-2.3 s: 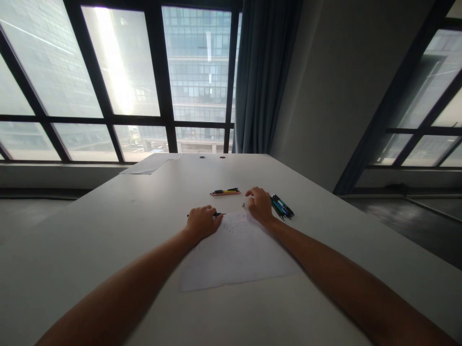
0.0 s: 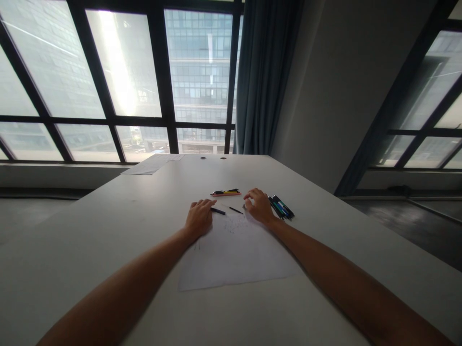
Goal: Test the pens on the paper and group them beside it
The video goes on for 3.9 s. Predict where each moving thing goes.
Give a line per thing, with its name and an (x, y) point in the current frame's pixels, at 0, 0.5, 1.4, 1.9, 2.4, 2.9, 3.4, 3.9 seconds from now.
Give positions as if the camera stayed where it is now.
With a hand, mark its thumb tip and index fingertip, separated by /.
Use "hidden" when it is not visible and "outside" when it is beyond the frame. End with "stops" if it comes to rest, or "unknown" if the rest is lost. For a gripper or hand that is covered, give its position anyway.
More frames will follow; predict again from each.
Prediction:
black pen: (213, 210) (211, 212) (202, 208) stops
thin pen refill: (236, 210) (235, 208) (234, 201) (235, 201) (236, 201) (237, 199) (235, 200) (221, 204)
left hand: (209, 210)/(218, 201) (219, 215)/(221, 214) (213, 205)/(214, 205) (215, 207)/(215, 206) (213, 208)/(217, 207) (214, 206)/(216, 205) stops
right hand: (247, 199)/(245, 201) (238, 208)/(237, 209) (242, 201)/(239, 203) (244, 200)/(240, 202) (244, 200)/(241, 201) (244, 199)/(242, 199) (243, 200)/(240, 202) (239, 200)/(235, 197)

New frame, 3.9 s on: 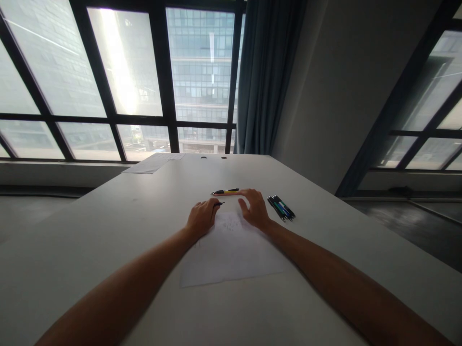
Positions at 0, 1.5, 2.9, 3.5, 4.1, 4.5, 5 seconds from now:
left hand: (218, 206)/(218, 205) (220, 212)/(220, 211) (223, 212)/(223, 211) stops
right hand: (240, 200)/(236, 196) (233, 210)/(233, 211) (231, 209)/(229, 210) (241, 200)/(239, 198) (236, 206)/(233, 206) (231, 209)/(229, 208) (229, 209)/(228, 213)

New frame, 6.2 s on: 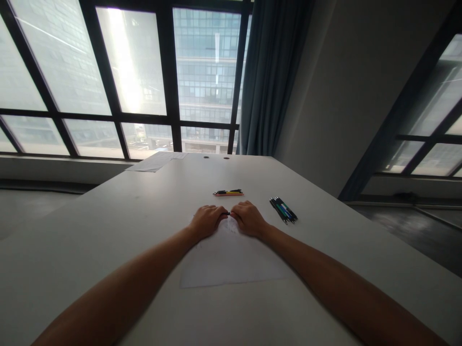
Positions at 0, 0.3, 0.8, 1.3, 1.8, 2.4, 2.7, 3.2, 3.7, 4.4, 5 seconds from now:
black pen: (218, 212) (225, 209) (225, 200) (234, 205) (241, 211) (242, 209) (241, 211) (255, 205) (250, 205) stops
right hand: (230, 213)/(231, 217) (235, 207)/(237, 213) (231, 211)/(228, 208) (239, 209)/(227, 207) (227, 225)/(237, 216) (226, 227)/(231, 213) (226, 227)/(233, 213) (245, 194)/(242, 202) (241, 195)/(241, 205) (237, 212)/(240, 214) (238, 205)/(239, 208)

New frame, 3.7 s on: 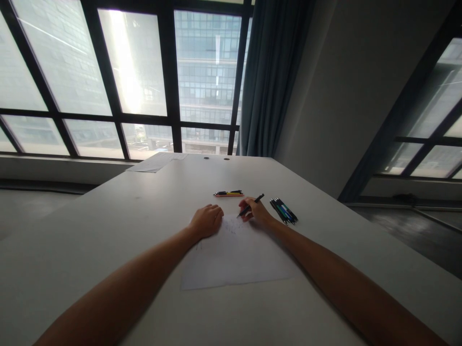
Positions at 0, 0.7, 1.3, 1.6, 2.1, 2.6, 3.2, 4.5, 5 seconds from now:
black pen: (250, 206) (250, 206) (252, 207) (239, 211) (236, 214) (272, 184) (289, 206) hidden hidden
left hand: (222, 213)/(221, 218) (221, 213)/(221, 218) (223, 213)/(223, 217) (233, 225)/(237, 211) (233, 226)/(239, 218) (223, 224)/(232, 223) (224, 225)/(229, 226) (225, 216)/(228, 215) (216, 204)/(218, 203)
right hand: (242, 196)/(241, 206) (237, 213)/(240, 214) (239, 206)/(240, 208) (239, 205)/(235, 196) (237, 210)/(232, 199) (266, 184)/(263, 180) (286, 203)/(284, 201) (243, 203)/(241, 204) (240, 204)/(237, 205)

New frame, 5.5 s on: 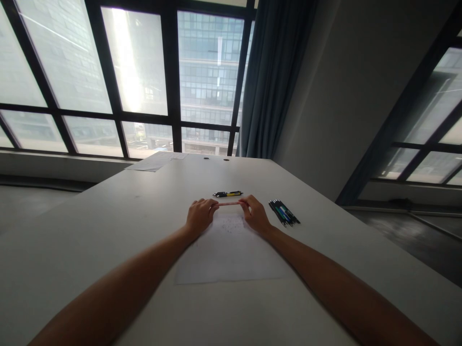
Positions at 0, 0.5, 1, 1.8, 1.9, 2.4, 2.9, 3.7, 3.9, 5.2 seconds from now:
pink pen: (229, 203) (227, 209) (238, 213) (228, 206) (222, 208) (216, 211) (212, 210) stops
left hand: (217, 205)/(217, 205) (227, 211)/(223, 212) (229, 216)/(229, 202) (224, 209)/(225, 206) (225, 212)/(227, 207) (225, 213)/(225, 211) (223, 212)/(222, 212) (223, 210)/(218, 213) stops
right hand: (241, 201)/(238, 203) (236, 208)/(235, 206) (230, 213)/(229, 210) (236, 202)/(235, 207) (232, 204)/(230, 210) (232, 208)/(233, 218) (232, 212)/(230, 217) (231, 211)/(229, 211) (231, 207)/(230, 212) (229, 207)/(229, 207)

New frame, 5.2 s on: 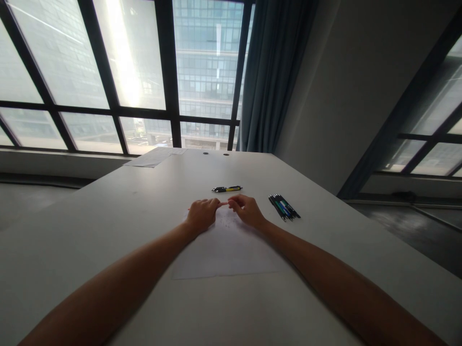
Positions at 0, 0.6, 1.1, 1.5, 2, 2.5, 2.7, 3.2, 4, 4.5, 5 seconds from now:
pink pen: (209, 207) (208, 207) (207, 207) (208, 207) (205, 204) (201, 206) (201, 206) (202, 207) (200, 206) stops
thin pen refill: hidden hidden hidden hidden hidden hidden hidden hidden (230, 198) (230, 196) (239, 194)
left hand: (220, 205)/(216, 207) (219, 204)/(215, 206) (219, 204)/(215, 207) (219, 204)/(216, 207) (218, 207)/(226, 204) (221, 207)/(219, 208) (222, 207)/(219, 208) (224, 208)/(218, 208) (219, 202)/(217, 204) (220, 202)/(215, 205) (217, 203)/(216, 199)
right hand: (228, 202)/(228, 202) (238, 198)/(236, 199) (245, 202)/(241, 202) (246, 200)/(240, 198) (233, 202)/(232, 203) (241, 204)/(241, 204) (242, 203)/(242, 204) (227, 209)/(226, 209) (237, 196)/(239, 196) (234, 192)/(235, 192) (242, 192)/(240, 192)

